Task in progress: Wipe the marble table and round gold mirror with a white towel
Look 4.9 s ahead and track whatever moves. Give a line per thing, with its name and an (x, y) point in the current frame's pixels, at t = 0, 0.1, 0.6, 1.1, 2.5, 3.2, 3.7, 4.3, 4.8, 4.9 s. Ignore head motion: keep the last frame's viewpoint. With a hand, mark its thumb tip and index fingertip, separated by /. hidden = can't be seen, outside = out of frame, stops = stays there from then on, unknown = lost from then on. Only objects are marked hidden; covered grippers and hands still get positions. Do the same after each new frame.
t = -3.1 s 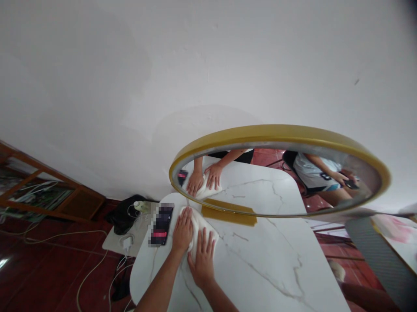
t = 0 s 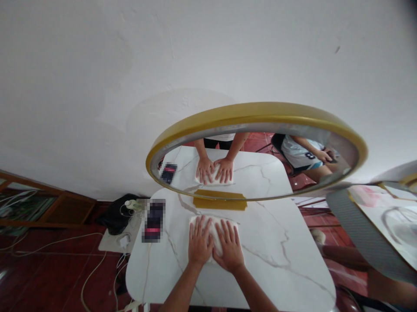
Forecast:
white towel: (214, 237) (215, 236) (214, 231) (204, 254) (233, 266) (239, 236) (245, 238) (282, 268) (281, 225) (281, 218)
left hand: (208, 235)/(211, 220) (209, 232)/(211, 217) (207, 231)/(210, 215) (192, 257)/(197, 239) (224, 269)/(226, 249) (230, 238)/(234, 222) (237, 242)/(239, 226) (280, 289)/(280, 260) (279, 238)/(276, 218) (277, 230)/(275, 211)

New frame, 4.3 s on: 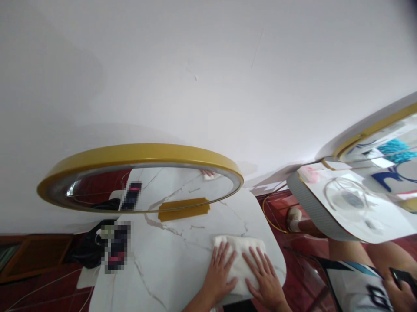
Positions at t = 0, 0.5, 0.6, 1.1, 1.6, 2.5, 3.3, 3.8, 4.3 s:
white towel: (239, 261) (238, 220) (238, 213) (241, 216) (247, 251) (186, 258) (186, 247) (188, 267) (185, 241)
left hand: (236, 281)/(236, 255) (237, 233)/(234, 215) (237, 225)/(233, 208) (242, 229)/(237, 210) (245, 270)/(242, 245) (182, 272)/(181, 251) (180, 256)/(181, 237) (180, 277)/(181, 259) (174, 248)/(179, 235)
right hand: (248, 277)/(245, 256) (246, 229)/(242, 213) (244, 221)/(241, 207) (249, 225)/(245, 210) (254, 266)/(251, 246) (195, 275)/(189, 253) (192, 258)/(187, 240) (198, 284)/(194, 259) (191, 255)/(189, 236)

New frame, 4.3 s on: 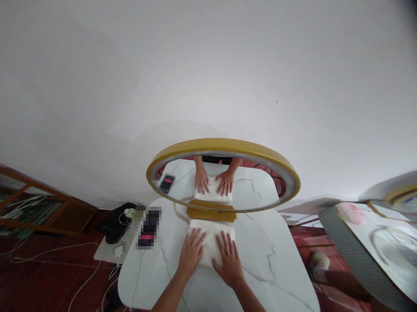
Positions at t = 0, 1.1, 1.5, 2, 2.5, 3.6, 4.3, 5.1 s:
white towel: (211, 241) (181, 236) (179, 227) (182, 235) (189, 272) (209, 255) (230, 271) (275, 290)
left hand: (200, 245)/(206, 233) (177, 236)/(180, 222) (176, 225)/(179, 213) (176, 235)/(180, 221) (178, 282)/(181, 262) (198, 261)/(200, 244) (220, 289)/(221, 261) outside/(263, 283)
right hand: (216, 257)/(218, 237) (177, 280)/(184, 247) (177, 264)/(182, 234) (192, 273)/(189, 241) (211, 311)/(198, 274) (227, 286)/(217, 255) (252, 308)/(241, 277) outside/(293, 288)

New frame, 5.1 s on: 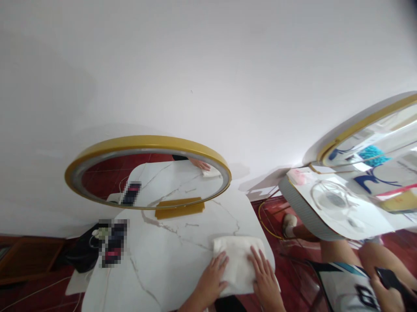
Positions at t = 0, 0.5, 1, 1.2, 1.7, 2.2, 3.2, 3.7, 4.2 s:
white towel: (239, 262) (233, 222) (231, 212) (230, 218) (211, 247) (179, 252) (166, 270) (153, 275) (181, 256)
left hand: (228, 289)/(230, 259) (225, 238)/(226, 221) (222, 227)/(223, 212) (221, 235)/(222, 218) (197, 270)/(200, 249) (163, 276)/(166, 255) (144, 301)/(150, 276) (133, 306)/(139, 279) (162, 284)/(167, 259)
right hand: (261, 279)/(251, 255) (249, 231)/(241, 216) (246, 224)/(239, 207) (248, 231)/(239, 212) (229, 267)/(217, 243) (190, 278)/(184, 249) (179, 300)/(174, 269) (168, 307)/(160, 276) (196, 274)/(188, 257)

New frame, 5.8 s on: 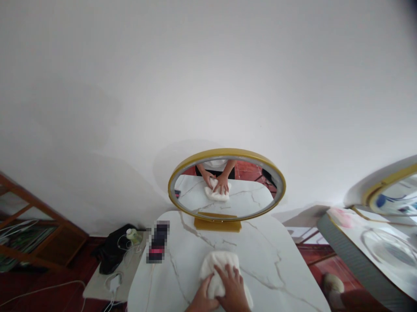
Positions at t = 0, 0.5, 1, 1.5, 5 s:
white towel: (222, 273) (246, 245) (302, 187) (246, 172) (277, 184)
left hand: (217, 305)/(216, 274) (205, 217)/(205, 205) (207, 147)/(207, 155) (204, 149)/(204, 157) (200, 162)/(201, 150)
right hand: (221, 298)/(217, 267) (254, 245)/(252, 236) (298, 199)/(315, 186) (238, 178)/(233, 159) (262, 202)/(264, 183)

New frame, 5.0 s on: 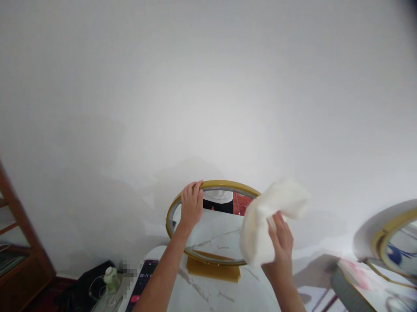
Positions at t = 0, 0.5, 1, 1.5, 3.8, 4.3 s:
white towel: (268, 218) (228, 197) (244, 199) (233, 198) (215, 193) (212, 197)
right hand: (256, 236)/(257, 217) (227, 213)/(217, 190) (240, 212)/(235, 194) (231, 209)/(222, 192) (214, 205)/(203, 191) (207, 208)/(198, 196)

